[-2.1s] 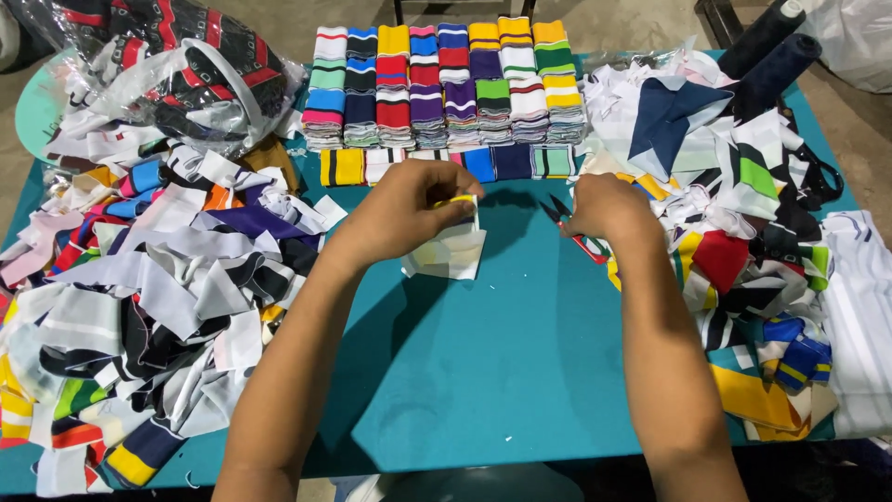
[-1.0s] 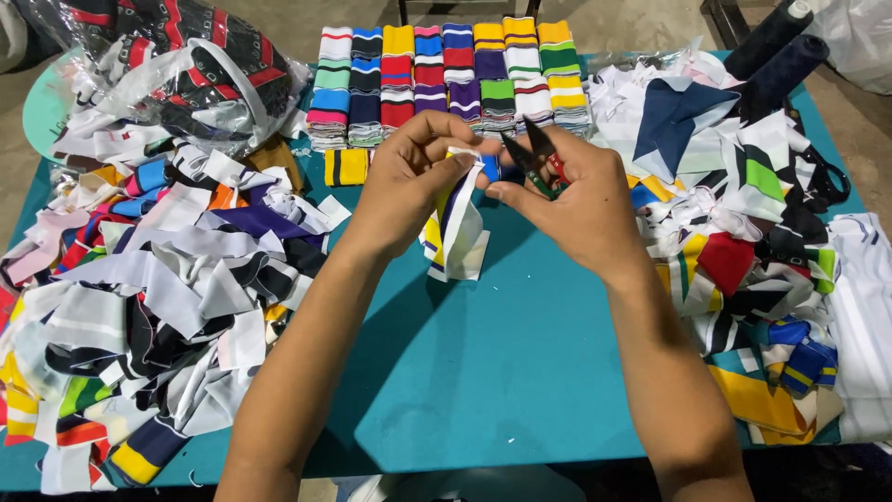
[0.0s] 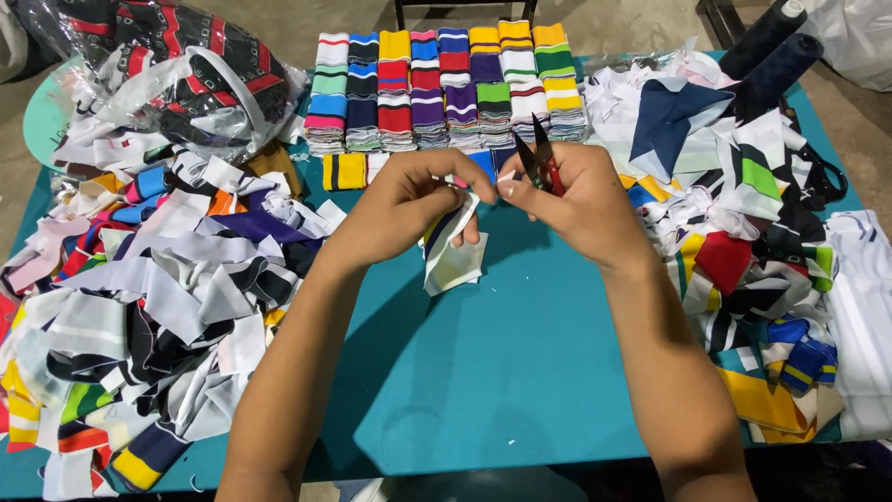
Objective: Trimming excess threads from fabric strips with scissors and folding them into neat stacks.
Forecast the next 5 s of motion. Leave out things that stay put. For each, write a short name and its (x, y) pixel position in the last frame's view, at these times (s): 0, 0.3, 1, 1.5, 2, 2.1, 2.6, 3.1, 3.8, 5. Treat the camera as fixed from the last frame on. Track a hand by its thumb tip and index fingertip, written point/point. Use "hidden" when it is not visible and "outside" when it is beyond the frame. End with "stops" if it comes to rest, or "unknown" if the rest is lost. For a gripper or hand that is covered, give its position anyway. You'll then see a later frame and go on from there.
red and green thread snips: (541, 162) (552, 157) (498, 182) (539, 216) (549, 280) stops
white fabric strip with yellow and purple stripes: (450, 240) (445, 230) (446, 244) (444, 247) (457, 267) (453, 271) (459, 245) (479, 212) (478, 219) (484, 196)
left hand: (454, 199)/(498, 196) (442, 186)/(493, 161) (460, 204)/(503, 155) (452, 210)/(498, 149) (472, 233)/(516, 200) (470, 233)/(509, 202) (492, 202)/(508, 182) (502, 238)/(508, 189) (455, 178)/(492, 182) (490, 190)/(497, 165)
right hand: (499, 186)/(503, 187) (515, 176)/(514, 176) (501, 167)/(516, 236) (521, 223)/(517, 219) (511, 209)/(504, 204) (513, 205)/(507, 204) (495, 230)/(486, 217) (489, 189)/(496, 199) (538, 175)/(515, 157) (507, 183)/(492, 171)

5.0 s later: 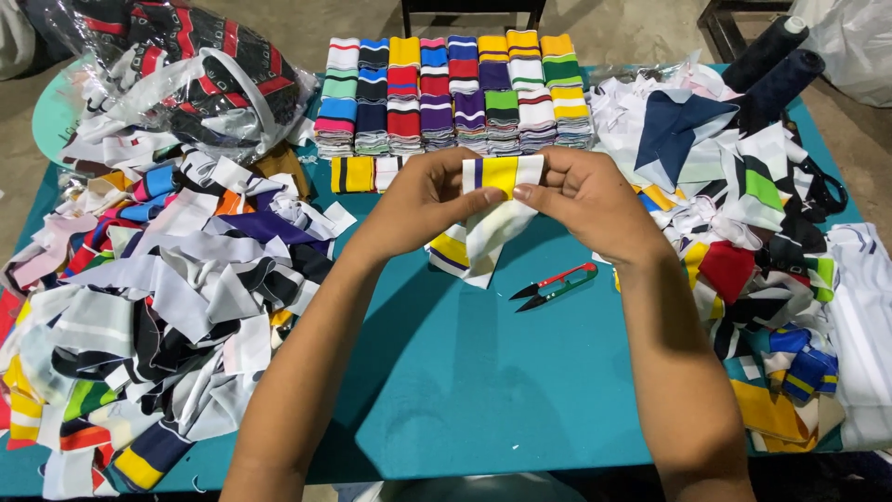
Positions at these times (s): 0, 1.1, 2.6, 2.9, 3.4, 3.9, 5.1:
white fabric strip with yellow and purple stripes: (492, 202) (494, 208) (497, 181) (498, 203) (499, 194) (494, 202) (492, 195)
left hand: (498, 196)/(505, 172) (491, 196)/(499, 181) (503, 182)/(508, 149) (461, 185)/(493, 187) (489, 195)/(497, 176) (493, 184)/(501, 169) (466, 194)/(486, 180)
right hand: (514, 190)/(500, 177) (541, 168)/(517, 141) (502, 181)/(497, 150) (535, 182)/(519, 175) (523, 180)/(511, 159) (515, 173)/(502, 178) (523, 192)/(507, 189)

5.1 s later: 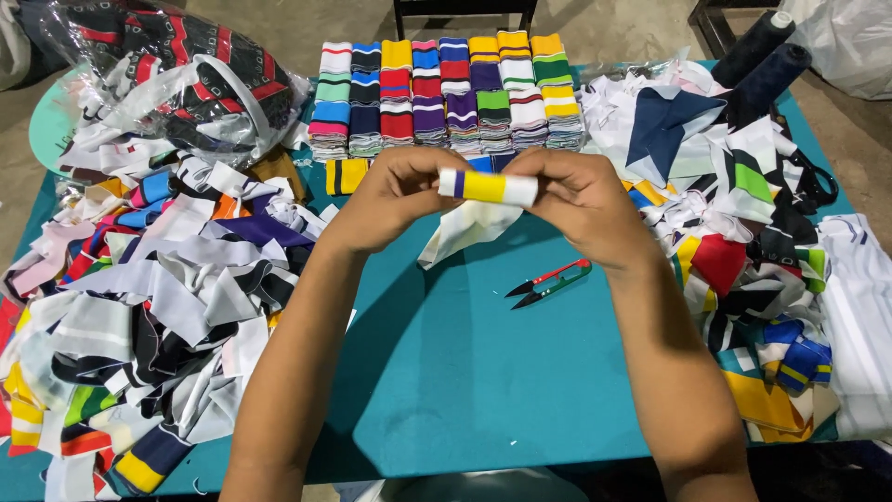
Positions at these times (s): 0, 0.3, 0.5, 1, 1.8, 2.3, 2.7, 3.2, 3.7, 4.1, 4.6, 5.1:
white fabric strip with yellow and purple stripes: (485, 192) (484, 202) (487, 191) (485, 186) (461, 203) (458, 206) (474, 177) (477, 178) (490, 202) (487, 191) (485, 180) (485, 171)
left hand: (460, 192)/(479, 178) (474, 193)/(489, 183) (482, 190)/(486, 168) (483, 191)/(491, 187) (445, 199)/(493, 156) (444, 193)/(498, 138) (480, 168)/(484, 156) (479, 190)/(489, 157) (479, 194)/(498, 178) (478, 174)/(487, 142) (478, 168)/(482, 156) (479, 181)/(488, 158)
right hand: (516, 189)/(500, 186) (546, 186)/(509, 182) (519, 185)/(497, 139) (548, 148)/(513, 150) (476, 222)/(448, 209) (457, 222)/(429, 206) (547, 136)/(479, 127) (495, 169)/(487, 148) (539, 163)/(506, 165) (499, 179)/(483, 165) (500, 170)/(486, 157) (500, 167)/(487, 142)

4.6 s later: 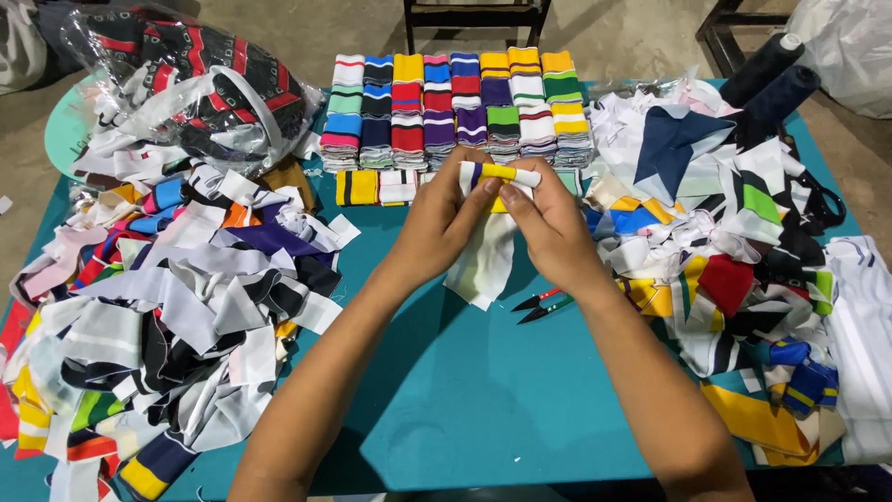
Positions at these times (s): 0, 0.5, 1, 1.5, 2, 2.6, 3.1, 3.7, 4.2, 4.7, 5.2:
white fabric strip with yellow and purple stripes: (496, 195) (497, 187) (502, 215) (504, 196) (496, 190) (501, 209) (502, 196) (501, 187) (499, 179) (500, 206) (502, 190)
left hand: (490, 184)/(494, 172) (492, 197)/(501, 175) (494, 206)/(508, 195) (490, 190)/(493, 154) (491, 202)/(502, 168) (478, 190)/(500, 189) (497, 196)/(497, 146) (494, 206)/(502, 185) (486, 193)/(500, 169) (489, 198)/(501, 180) (488, 200)/(487, 166)
right hand: (511, 186)/(498, 173) (512, 183)/(500, 159) (538, 187)/(519, 175) (512, 193)/(503, 169) (505, 192)/(493, 164) (550, 184)/(521, 175) (503, 198)/(496, 179) (501, 189)/(498, 166) (511, 190)/(502, 159) (536, 182)/(514, 168) (507, 198)/(497, 179)

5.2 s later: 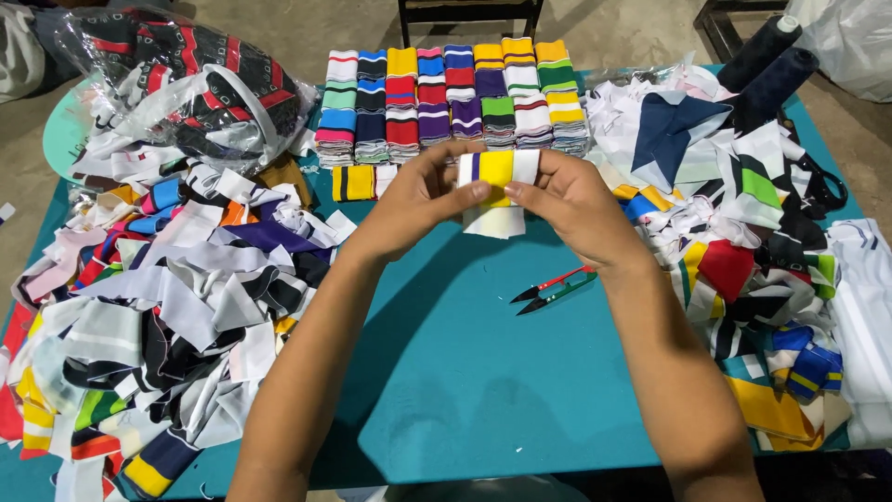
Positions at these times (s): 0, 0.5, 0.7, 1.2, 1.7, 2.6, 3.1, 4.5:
white fabric strip with yellow and purple stripes: (496, 180) (499, 190) (493, 203) (504, 179) (444, 171) (439, 178) (442, 178) (429, 178)
left hand: (483, 190)/(482, 156) (459, 196)/(487, 180) (466, 184)/(484, 175) (443, 162)/(445, 135) (393, 192)/(389, 171) (431, 201)/(444, 186) (433, 196)/(450, 180) (311, 215)/(296, 197)
right hand: (501, 187)/(491, 168) (510, 192)/(501, 178) (535, 184)/(502, 173) (519, 166)/(514, 162) (454, 159)/(466, 155) (470, 195)/(462, 176) (470, 190)/(470, 175) (473, 171)/(469, 170)

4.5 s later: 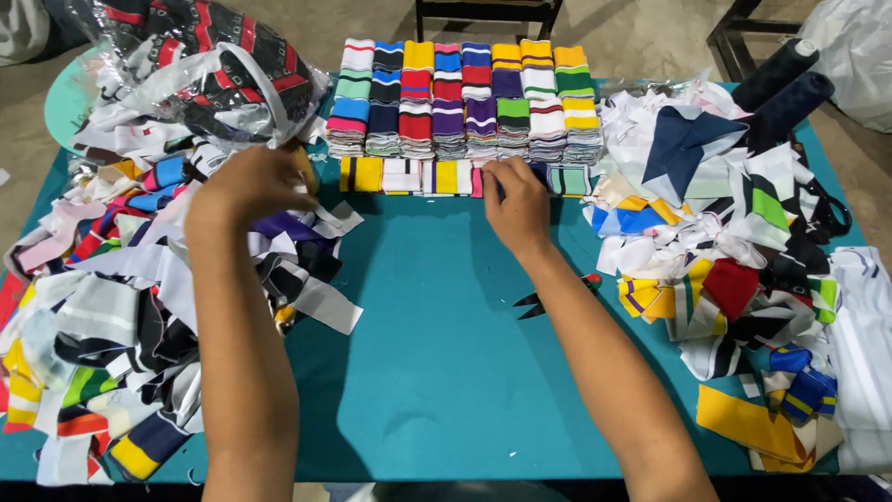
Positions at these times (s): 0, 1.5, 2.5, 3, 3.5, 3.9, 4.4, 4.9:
blue and pink striped fabric strip: (166, 173) (166, 173) (487, 228) (560, 214) (650, 177) (625, 199) (617, 210) (542, 194)
blue and pink striped fabric strip: (153, 201) (331, 203) (307, 196) (309, 177) (291, 175) (323, 223) stops
left hand: (319, 206)/(305, 186) (326, 236)/(324, 219) (299, 184)/(290, 164) (307, 160)/(294, 172) (279, 103)/(266, 137) (343, 182)/(336, 162) (538, 319)/(546, 310) (423, 216)/(448, 187)
right hand: (487, 173)/(482, 172) (436, 211)/(432, 201) (509, 197)/(497, 210) (722, 89)/(693, 108) (842, 92)/(826, 57) (762, 66)/(719, 104) (706, 75)/(681, 90) (629, 138)/(661, 128)

